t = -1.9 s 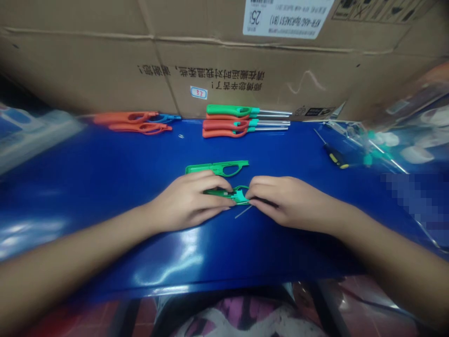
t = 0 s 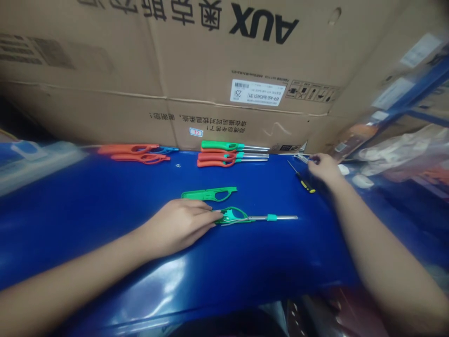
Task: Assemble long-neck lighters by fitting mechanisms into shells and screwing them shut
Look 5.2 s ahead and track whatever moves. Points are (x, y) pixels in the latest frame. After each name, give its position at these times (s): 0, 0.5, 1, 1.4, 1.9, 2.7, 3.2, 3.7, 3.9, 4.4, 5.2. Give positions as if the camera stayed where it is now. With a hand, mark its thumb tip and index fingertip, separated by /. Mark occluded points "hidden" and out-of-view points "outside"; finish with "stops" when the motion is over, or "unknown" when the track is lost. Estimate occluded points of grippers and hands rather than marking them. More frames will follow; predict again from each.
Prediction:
small metallic lighter mechanism: (306, 158) (301, 157) (298, 157) (294, 157) (272, 157) (225, 210) (223, 212) (219, 208) (218, 207) (221, 211) (223, 212)
left hand: (213, 224)/(224, 217) (214, 222)/(225, 215) (214, 223)/(225, 215) (214, 223)/(226, 216) (213, 225)/(226, 219) (220, 217)/(225, 209) (219, 219)/(226, 211) (215, 212)/(224, 206) (215, 209)/(225, 207) (215, 212)/(224, 209) (216, 214)/(221, 209)
right hand: (309, 163)/(306, 160) (298, 159)/(302, 158) unknown

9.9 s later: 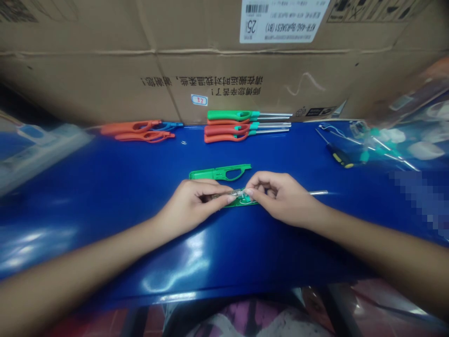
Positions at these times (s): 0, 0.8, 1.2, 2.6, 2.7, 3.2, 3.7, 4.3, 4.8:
small metallic lighter mechanism: (236, 194) (237, 194) (236, 193) (229, 197) stops
left hand: (235, 199)/(238, 195) (234, 199)/(237, 192) (234, 199)/(237, 192) (222, 203)/(228, 199) stops
right hand: (245, 192)/(248, 197) (245, 194)/(247, 198) (246, 190)/(248, 197) (254, 204)/(256, 201) (253, 203)/(255, 200) (253, 203)/(255, 203) (257, 199)/(252, 202) (257, 199)/(253, 201) (263, 199)/(257, 201)

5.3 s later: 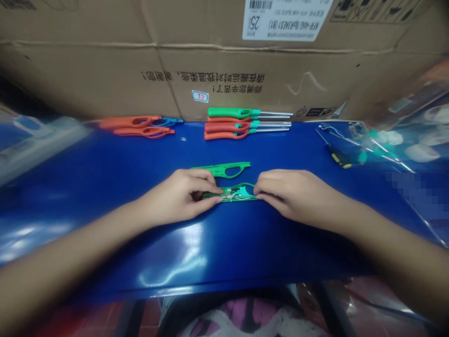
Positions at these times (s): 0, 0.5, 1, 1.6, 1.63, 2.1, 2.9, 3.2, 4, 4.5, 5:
green lighter shell cover: (220, 169) (220, 169) (220, 169) (220, 169) (220, 169) (220, 169) (220, 169) (220, 169) (220, 169) (220, 169) (242, 165)
left hand: (221, 201)/(226, 198) (220, 200)/(226, 198) (220, 200)/(225, 198) (221, 200)/(222, 198) (221, 200)/(221, 198) (220, 200)/(221, 198) (222, 205)/(237, 198) (221, 204)/(238, 199) (222, 203)/(241, 198) (221, 204)/(240, 199) (214, 187)/(229, 177)
right hand: (261, 194)/(260, 199) (253, 218)/(237, 192) (250, 221)/(231, 195) (249, 224)/(230, 197) (249, 223)/(230, 197) (250, 220)/(231, 194) (250, 195)/(250, 196) (253, 196)/(249, 197) (253, 197)/(249, 197) (256, 182)/(239, 176) (257, 172)/(259, 172)

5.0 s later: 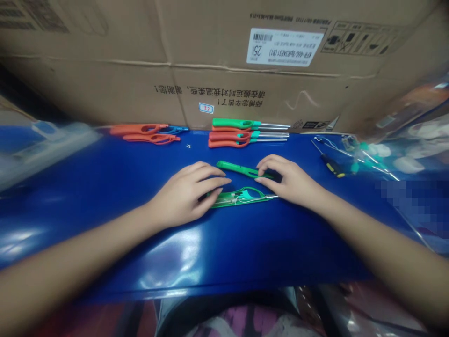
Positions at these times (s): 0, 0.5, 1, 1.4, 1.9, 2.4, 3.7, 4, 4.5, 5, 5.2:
green lighter body with long metal neck: (241, 198) (243, 200) (240, 201) (239, 203) (239, 202) (239, 195) (240, 190) (239, 195) (236, 191) (238, 190) (238, 186)
green lighter shell cover: (244, 171) (235, 193) (234, 196) (234, 198) (233, 198) (235, 193) (235, 188) (234, 193) (231, 190) (233, 189) (232, 185)
left hand: (219, 191)/(232, 182) (225, 208)/(234, 184) (225, 205)/(231, 194) (225, 208)/(229, 197) (223, 208)/(228, 196) (224, 203)/(228, 191) (225, 182)/(232, 189) (233, 205)/(242, 194) (225, 201)/(235, 194) (221, 199)/(228, 191) (221, 196)/(226, 187)
right hand: (258, 178)/(260, 179) (254, 179)/(256, 181) (250, 204)/(238, 187) (249, 205)/(240, 191) (248, 204)/(239, 193) (252, 197)/(244, 190) (247, 197)/(242, 178) (249, 198)/(242, 188) (251, 194)/(245, 187) (253, 192)/(248, 187) (254, 189)/(254, 184)

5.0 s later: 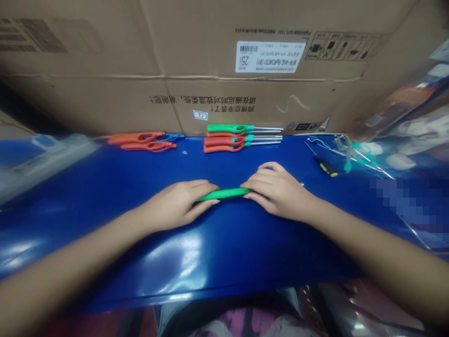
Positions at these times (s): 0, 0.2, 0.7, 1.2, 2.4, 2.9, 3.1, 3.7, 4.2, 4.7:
green lighter body with long metal neck: (232, 194) (232, 190) (231, 189) (228, 180) (226, 194) (229, 200) (229, 196) (237, 184) (235, 181) (239, 185)
green lighter shell cover: (227, 193) (227, 189) (227, 188) (222, 180) (219, 194) (224, 200) (225, 196) (231, 186) (228, 182) (233, 186)
left hand: (216, 203)/(223, 195) (215, 200)/(221, 192) (213, 198)/(219, 189) (207, 189)/(211, 180) (219, 205)/(203, 214) (215, 210)/(218, 205) (215, 203)/(220, 194) (212, 194)/(216, 182) (211, 192)/(213, 180) (216, 194)/(218, 181)
right hand: (246, 195)/(242, 191) (248, 192)/(248, 187) (249, 191)/(248, 182) (261, 179)/(257, 179) (250, 195)/(248, 193) (249, 197)/(249, 199) (248, 196)/(249, 196) (260, 183)/(259, 181) (307, 156)/(308, 149) unknown

